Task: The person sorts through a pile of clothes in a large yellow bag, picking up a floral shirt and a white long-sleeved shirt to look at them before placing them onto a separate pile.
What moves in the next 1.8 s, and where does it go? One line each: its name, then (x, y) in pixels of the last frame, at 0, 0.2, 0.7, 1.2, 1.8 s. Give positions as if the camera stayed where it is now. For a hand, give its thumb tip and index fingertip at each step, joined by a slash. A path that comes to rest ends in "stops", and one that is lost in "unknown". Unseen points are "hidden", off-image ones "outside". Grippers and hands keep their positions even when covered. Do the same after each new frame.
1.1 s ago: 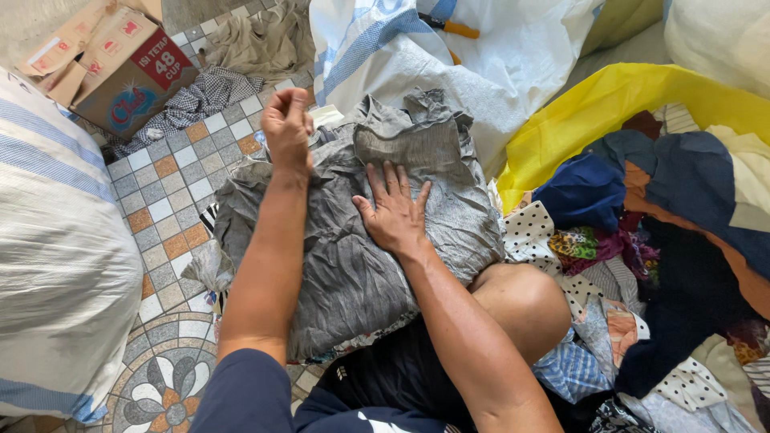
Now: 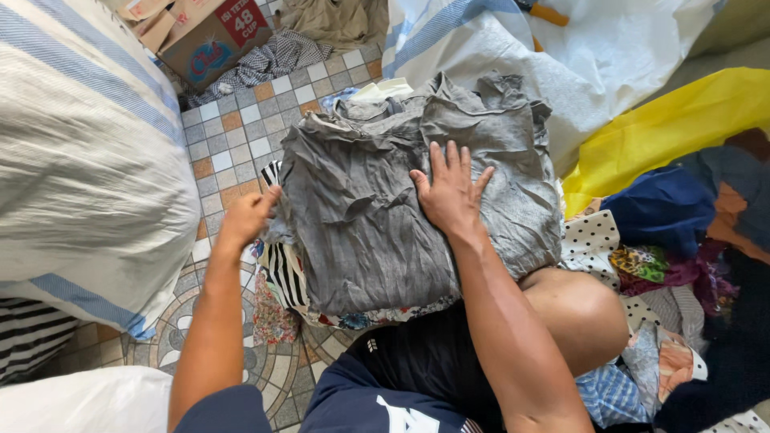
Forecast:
left hand: (282, 195)/(279, 215) (303, 208)/(279, 206) (249, 210)/(260, 229) (155, 180)/(148, 179) (133, 199)/(127, 197)
right hand: (411, 178)/(433, 150) (374, 205)/(379, 166) (377, 216)/(380, 180) (376, 218)/(379, 179) unknown

